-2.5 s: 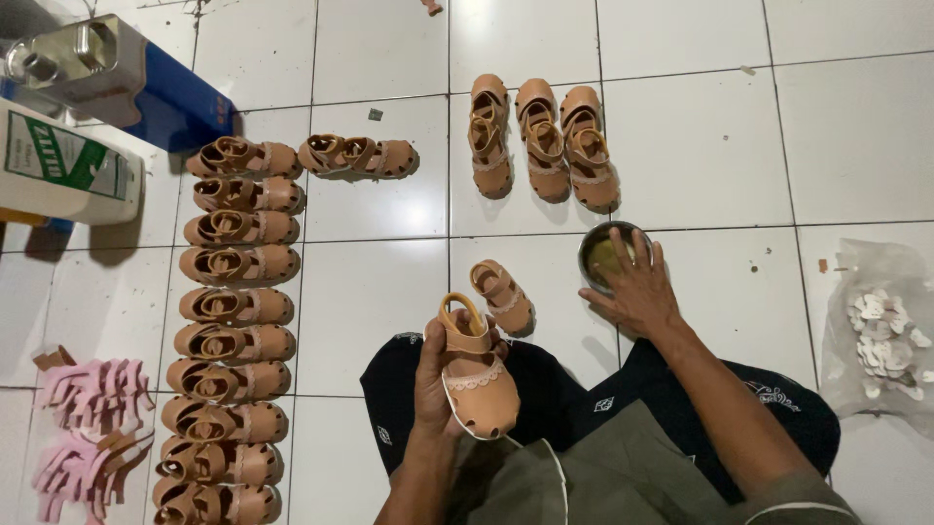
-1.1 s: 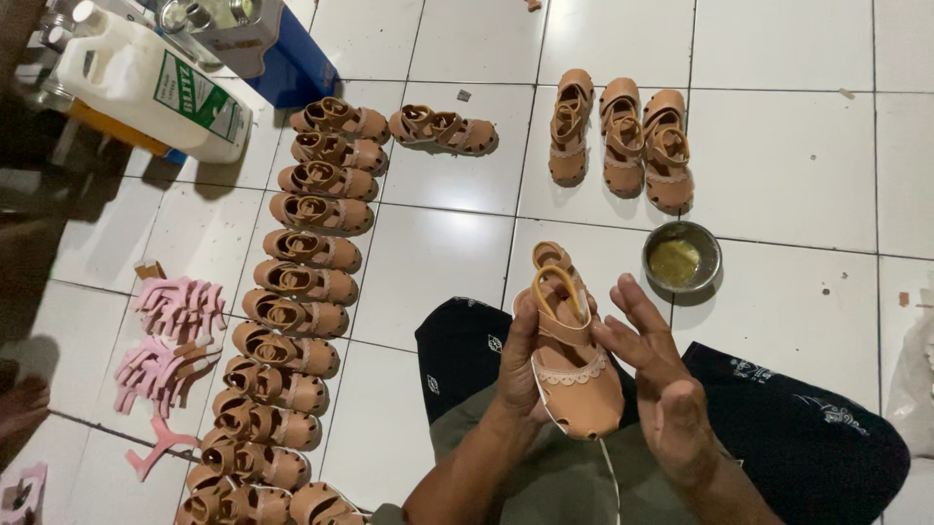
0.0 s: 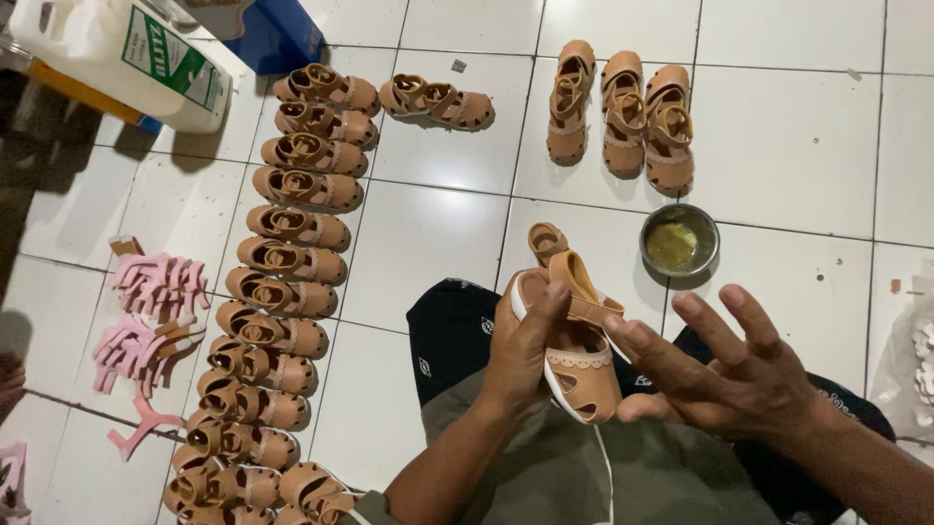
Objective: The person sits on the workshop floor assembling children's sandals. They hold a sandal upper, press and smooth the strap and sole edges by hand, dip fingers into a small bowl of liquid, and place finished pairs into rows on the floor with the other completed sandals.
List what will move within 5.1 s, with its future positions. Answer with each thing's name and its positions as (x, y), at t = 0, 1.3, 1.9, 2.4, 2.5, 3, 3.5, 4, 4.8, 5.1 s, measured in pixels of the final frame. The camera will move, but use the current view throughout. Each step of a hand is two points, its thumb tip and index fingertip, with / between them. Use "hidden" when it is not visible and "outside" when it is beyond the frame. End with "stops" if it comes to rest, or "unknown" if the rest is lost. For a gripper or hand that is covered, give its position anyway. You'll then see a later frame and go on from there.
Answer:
tan child's sandal with lace trim: (569, 347) (626, 225) (623, 244) (646, 256) (648, 243) (647, 254) (662, 250) (662, 286) (688, 298) (694, 300)
left hand: (553, 287)/(564, 282) (580, 206)/(589, 223) (613, 240)/(618, 275) (631, 251)/(634, 286) (627, 245)/(640, 280) (638, 263)/(655, 284) (627, 249)/(655, 281) (651, 291)/(645, 328) (687, 322)/(656, 355) (694, 328)/(664, 354)
right hand: (627, 414)/(613, 329) (623, 269)/(686, 215) (616, 282)/(655, 249) (647, 290)/(690, 240) (656, 279)/(727, 226) (681, 268)/(725, 231) (675, 337)/(718, 270) (709, 347)/(775, 273) (722, 345)/(783, 287) (724, 345)/(787, 286)

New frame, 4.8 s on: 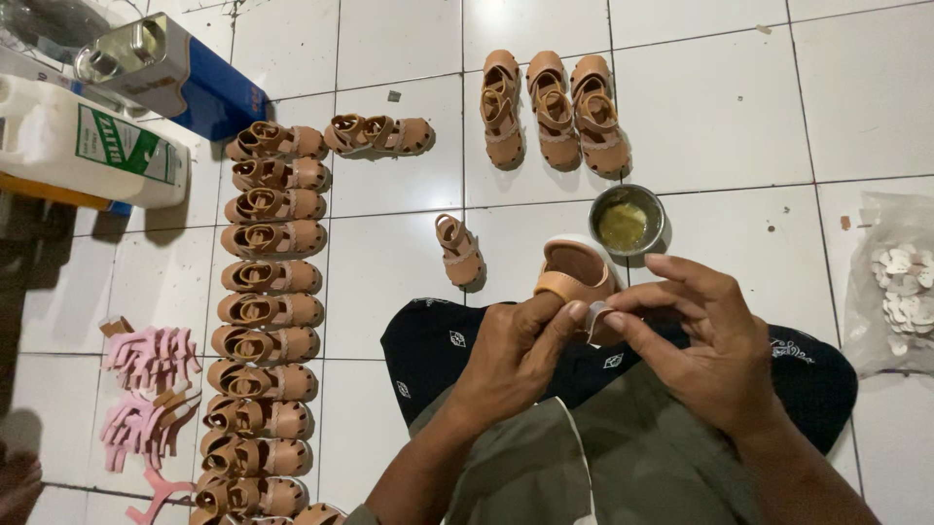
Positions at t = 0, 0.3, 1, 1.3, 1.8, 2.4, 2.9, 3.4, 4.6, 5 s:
tan child's sandal with lace trim: (581, 283) (587, 283) (641, 298) (640, 295) (635, 294) (638, 287) (639, 284) (661, 315) (557, 322) (540, 327)
left hand: (581, 306)/(566, 341) (587, 310)/(573, 338) (615, 310)/(625, 328) (614, 288)/(624, 280) (621, 316)/(635, 310) (626, 320)/(639, 320) (644, 328)/(647, 315) (637, 354)/(638, 330) (515, 286)/(529, 268) (549, 307)/(527, 281)
right hand: (622, 320)/(656, 257) (624, 319)/(659, 255) (650, 371)/(700, 371) (668, 379)/(732, 357) (679, 336)/(738, 288) (671, 324)/(723, 290) (664, 329)/(717, 301) (710, 333)/(720, 244) (584, 328)/(648, 253) (572, 324)/(599, 271)

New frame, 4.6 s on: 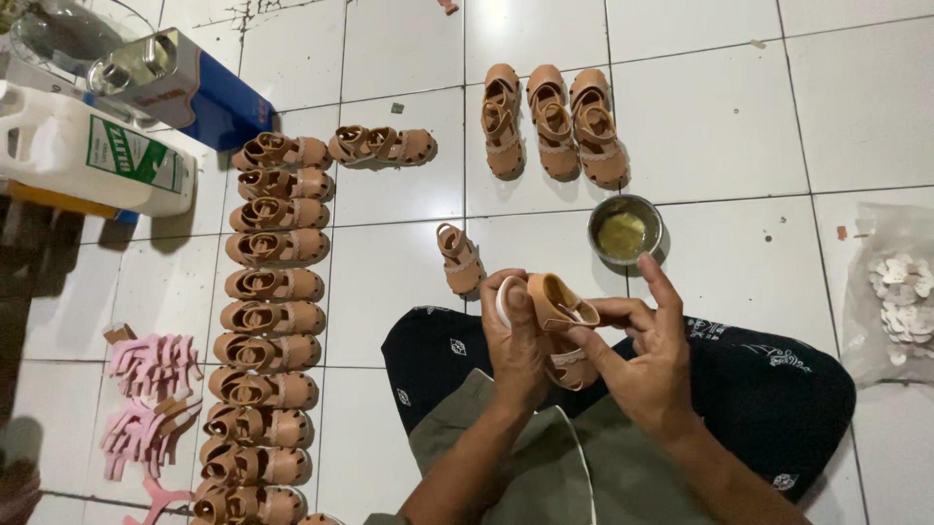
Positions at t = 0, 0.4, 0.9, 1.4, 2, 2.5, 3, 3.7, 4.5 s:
tan child's sandal with lace trim: (555, 327) (535, 325) (495, 302) (462, 279) (447, 347) (423, 401) (455, 392) (455, 369) (427, 386)
left hand: (514, 291)/(528, 274) (547, 312)/(526, 287) (464, 288)/(501, 271) (456, 277)/(496, 257) (478, 316)/(495, 281) (479, 333)/(495, 298) (471, 332)/(493, 296) (490, 319)/(499, 291) (499, 319)/(495, 300)
right hand: (582, 333)/(643, 259) (570, 330)/(596, 277) (594, 255)/(614, 227) (596, 256)/(612, 246) (560, 336)/(567, 282) (540, 369)/(578, 305) (622, 386)/(538, 347) (587, 412)/(551, 342) (590, 430)/(570, 348)

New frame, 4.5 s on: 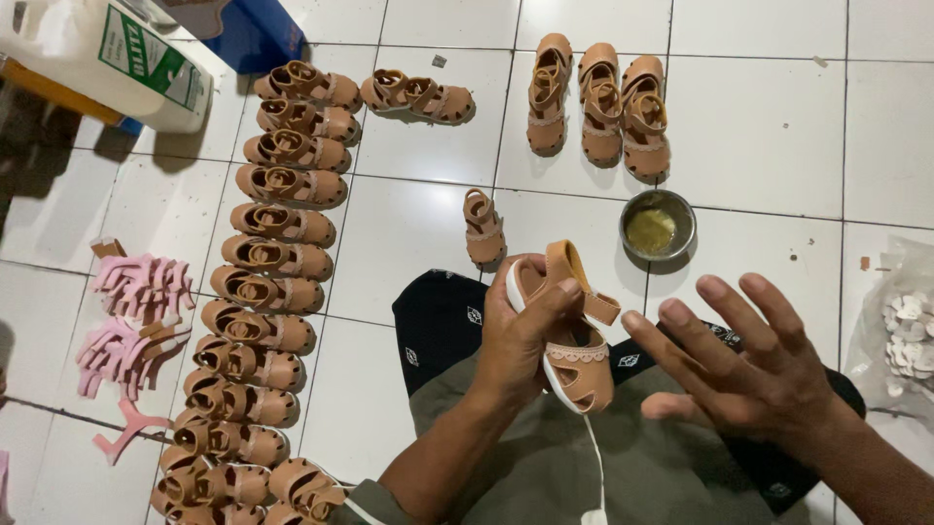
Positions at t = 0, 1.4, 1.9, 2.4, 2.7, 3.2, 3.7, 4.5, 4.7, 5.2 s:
tan child's sandal with lace trim: (563, 330) (570, 312) (588, 249) (568, 217) (568, 217) (568, 217) (568, 217) (568, 217) (568, 217) (552, 208)
tan child's sandal with lace trim: (483, 227) (483, 227) (483, 227) (483, 223) (558, 246) (604, 278) (590, 279) (564, 311) (530, 304) (510, 304)
left hand: (566, 286)/(556, 267) (551, 276)/(552, 248) (537, 283)/(531, 272) (495, 200)/(488, 189) (542, 256)/(549, 234) (566, 298)/(583, 280) (577, 277)/(581, 282) (542, 266)/(560, 261) (485, 255)/(529, 257) (467, 266)/(515, 260)
right hand: (638, 412)/(630, 327) (623, 367)/(656, 280) (592, 282)/(637, 243) (597, 315)/(632, 273) (587, 304)/(626, 232) (618, 341)/(686, 236) (610, 333)/(671, 245) (608, 308)/(654, 241) (662, 276)/(687, 244) (528, 242)/(599, 184)

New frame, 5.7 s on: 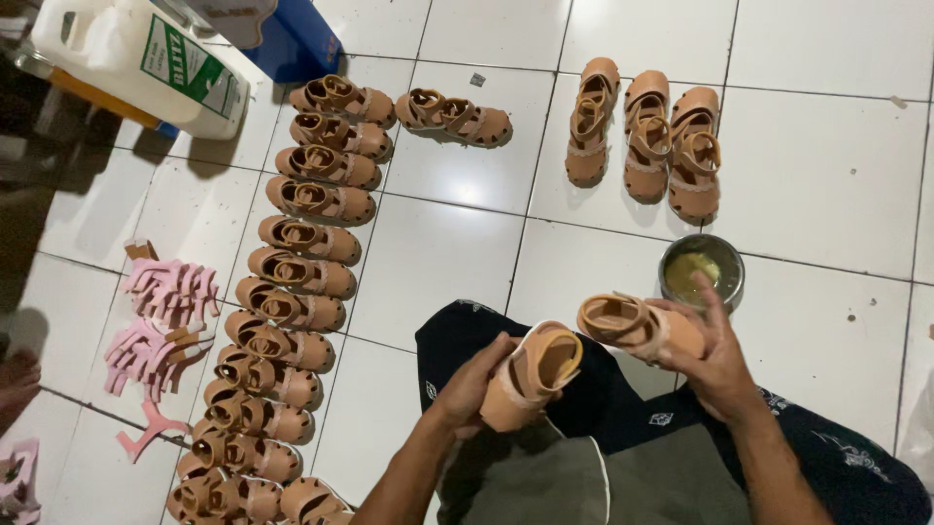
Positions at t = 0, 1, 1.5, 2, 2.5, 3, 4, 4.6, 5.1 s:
tan child's sandal with lace trim: (642, 328) (626, 411) (553, 282) (473, 169) (467, 153) (473, 159) stops
tan child's sandal with lace trim: (531, 376) (534, 390) (488, 265) (430, 160) (417, 146) stops
tan child's sandal with lace trim: (587, 149) (587, 149) (587, 149) (587, 149) (587, 149) (587, 130) (587, 281) (572, 263) (572, 263)
tan child's sandal with lace trim: (597, 88) (597, 88) (597, 88) (597, 88) (597, 88) (597, 85) (485, 256) (593, 405) (600, 389)
left hand: (502, 334)/(545, 353) (467, 320)/(504, 349) (429, 250)/(449, 239) (390, 141)/(411, 150) (389, 141)/(405, 137) (517, 249)/(523, 248) (422, 232)/(446, 216) (577, 410)/(597, 357) (583, 458)/(574, 355)
right hand: (661, 348)/(695, 270) (669, 418)/(661, 337) (576, 281)/(592, 249) (479, 159)/(518, 126) (469, 139)/(507, 115) (546, 118)/(579, 57) (569, 288)/(601, 224) (620, 389)/(671, 308) (646, 466)/(701, 363)

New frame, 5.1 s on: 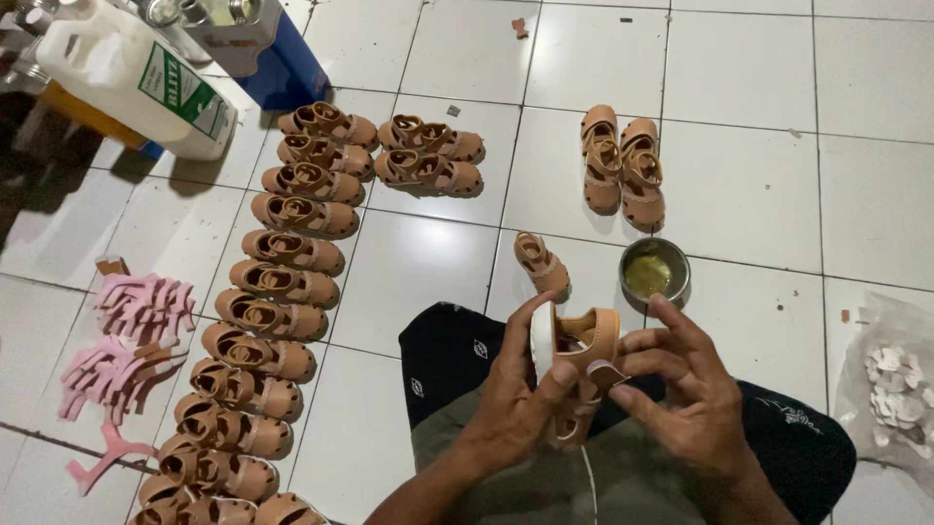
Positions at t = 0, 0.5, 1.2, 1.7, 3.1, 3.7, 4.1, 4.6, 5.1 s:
tan child's sandal with lace trim: (575, 365) (562, 354) (508, 368) (505, 358) (537, 349) stops
left hand: (566, 366)/(553, 299) (526, 318)/(572, 301) (497, 316)/(520, 302) (490, 295)/(517, 282) (507, 302)/(527, 284) (523, 299)/(526, 291) (519, 300)/(526, 296) (518, 300)/(539, 301) (531, 305)/(535, 301)
right hand: (618, 392)/(655, 298) (595, 354)/(656, 288) (623, 288)/(640, 257) (627, 282)/(642, 282) (637, 352)/(567, 323) (598, 359)/(571, 328) (611, 368)/(585, 332) (602, 341)/(580, 317) (603, 355)/(575, 337)

